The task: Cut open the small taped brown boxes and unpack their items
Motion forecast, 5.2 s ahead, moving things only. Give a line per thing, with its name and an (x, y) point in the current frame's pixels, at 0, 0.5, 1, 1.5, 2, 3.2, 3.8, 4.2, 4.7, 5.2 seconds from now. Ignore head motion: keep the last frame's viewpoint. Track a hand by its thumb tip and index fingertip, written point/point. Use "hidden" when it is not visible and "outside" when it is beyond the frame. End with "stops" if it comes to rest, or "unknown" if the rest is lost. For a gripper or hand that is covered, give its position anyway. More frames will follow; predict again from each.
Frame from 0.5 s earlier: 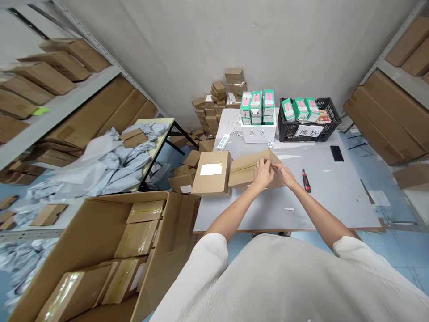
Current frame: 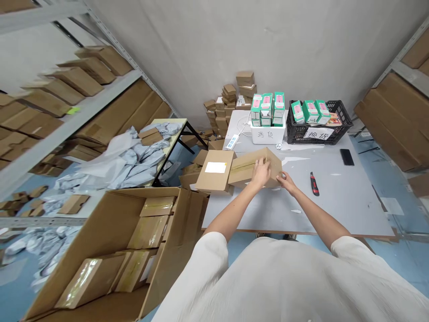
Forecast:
small taped brown cardboard box: (253, 169) (281, 165) (288, 166) (280, 165) (267, 169) (283, 176) stops
red and black utility knife: (314, 184) (314, 184) (314, 184) (314, 184) (314, 184) hidden (314, 183) (312, 182) (313, 182) (321, 167)
left hand: (267, 168)/(271, 163) (274, 162)/(277, 158) (275, 165)/(278, 159) (288, 162)/(283, 162) (265, 166)/(259, 163) (264, 180)/(265, 169) (269, 181)/(267, 173) stops
right hand: (275, 175)/(279, 171) (291, 166)/(297, 159) (295, 167)/(300, 159) (292, 168)/(294, 157) (280, 171)/(278, 165) (299, 181)/(302, 173) (315, 182)/(316, 179) (309, 187)/(314, 185) (312, 190)/(315, 188) (320, 170)/(319, 172)

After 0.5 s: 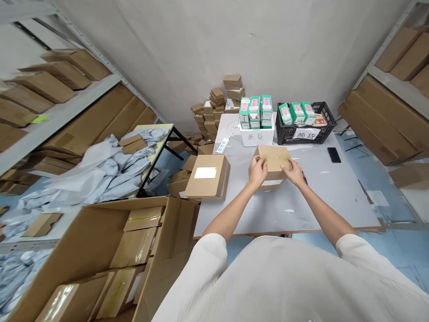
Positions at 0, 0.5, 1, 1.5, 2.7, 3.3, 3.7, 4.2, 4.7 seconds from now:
small taped brown cardboard box: (272, 166) (279, 167) (270, 166) (259, 171) (275, 177) stops
red and black utility knife: (304, 179) (304, 179) (304, 179) (304, 179) hidden (305, 182) (304, 181) (305, 181) (311, 166)
left hand: (265, 164)/(267, 160) (267, 167)/(269, 161) (278, 163)/(274, 163) (257, 168)/(251, 166) (256, 182)/(256, 172) (261, 183)/(259, 175) stops
right hand: (282, 167)/(288, 159) (286, 168)/(290, 160) (283, 169)/(284, 158) (271, 173)/(270, 166) (291, 181)/(293, 174) (306, 181)/(307, 178) (301, 186)/(306, 184) (304, 189)/(306, 187) (310, 169)/(309, 171)

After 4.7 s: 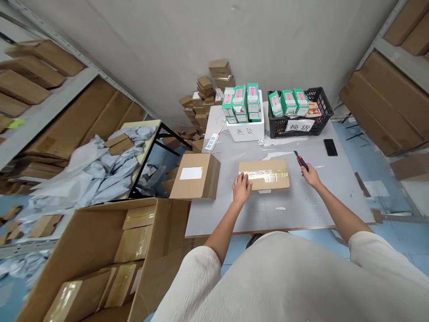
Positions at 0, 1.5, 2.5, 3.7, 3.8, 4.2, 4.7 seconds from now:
red and black utility knife: (302, 163) (244, 177) (246, 177) (269, 175) (269, 174) (278, 173) (295, 171)
left hand: (249, 183)/(248, 174) (248, 189)/(252, 182) stops
right hand: (302, 166)/(301, 168) (255, 175)/(257, 175) (257, 175)/(258, 174) (276, 172)/(277, 173) (278, 171)/(278, 173) (287, 171)/(286, 173) (302, 170)/(301, 171)

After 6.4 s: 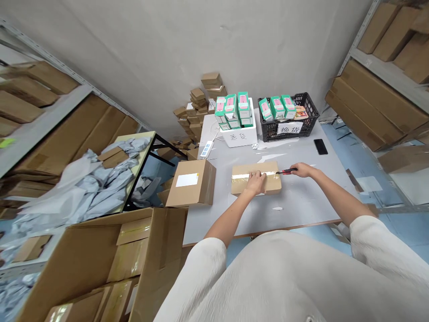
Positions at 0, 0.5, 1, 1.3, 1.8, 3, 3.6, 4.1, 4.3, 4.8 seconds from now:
red and black utility knife: (288, 171) (290, 181) (289, 173) (290, 176) (289, 175) (262, 165) (270, 173) (269, 169) (268, 164) (268, 161)
left hand: (265, 193)/(266, 178) (264, 193)/(264, 178) (263, 175)/(266, 166) (264, 176)/(266, 165) (265, 173)/(266, 163) (256, 191)/(256, 181) (245, 178)/(246, 174) (257, 177)/(254, 171) (272, 181)/(261, 170) (263, 193)/(261, 171)
right hand: (291, 173)/(290, 174) (289, 183)/(293, 185) (291, 174)/(292, 177) (290, 179)/(288, 176) (290, 177)/(287, 174) (263, 168)/(264, 167) (272, 177)/(274, 173) (270, 175)/(273, 172) (270, 168)/(272, 166) (269, 165)/(271, 163)

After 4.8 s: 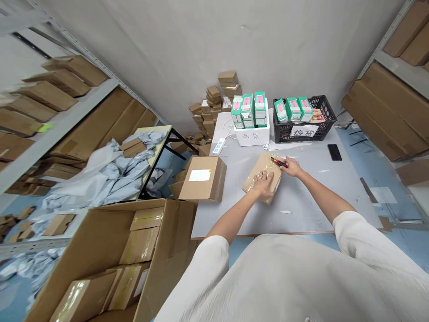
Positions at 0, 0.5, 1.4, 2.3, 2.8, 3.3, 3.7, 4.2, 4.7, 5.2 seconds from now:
red and black utility knife: (280, 163) (280, 173) (291, 177) (290, 177) (291, 181) (290, 175) (292, 178) (291, 178) (291, 178) (298, 169)
left hand: (272, 195)/(272, 172) (258, 189)/(268, 171) (271, 192)/(274, 177) (270, 192)/(274, 178) (271, 191)/(275, 176) (269, 175)/(271, 168) (270, 177)/(269, 162) (271, 174)/(271, 165) stops
right hand: (281, 167)/(283, 165) (281, 177)/(283, 176) (292, 178)/(293, 178) (291, 179)/(294, 182) (290, 182)/(294, 183) (294, 176)/(292, 178) (293, 182)/(290, 177) (291, 182)/(288, 177) (291, 181)/(288, 176) (299, 174)/(298, 169)

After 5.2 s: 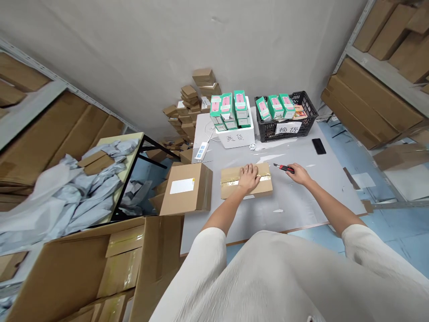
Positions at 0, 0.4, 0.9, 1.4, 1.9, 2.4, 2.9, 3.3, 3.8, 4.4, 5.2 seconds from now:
red and black utility knife: (286, 168) (293, 175) (295, 178) (295, 184) (295, 191) stops
left hand: (259, 176)/(257, 167) (261, 187)/(260, 176) (261, 187)/(259, 176) (260, 187)/(260, 177) (232, 187)/(223, 177) (234, 187)/(223, 177) (232, 189)/(230, 182) (232, 190)/(232, 184) (227, 190)/(230, 193) (243, 210)/(248, 202) (234, 210)/(228, 188)
right hand: (287, 172)/(286, 168) (292, 180)/(294, 178) (293, 184)/(296, 182) (285, 177)/(287, 173) (266, 177)/(263, 164) (266, 171)/(265, 167) (262, 150)/(263, 148) (260, 162)/(259, 161) (260, 166)/(261, 164) (255, 174)/(259, 160) (260, 171)/(260, 160)

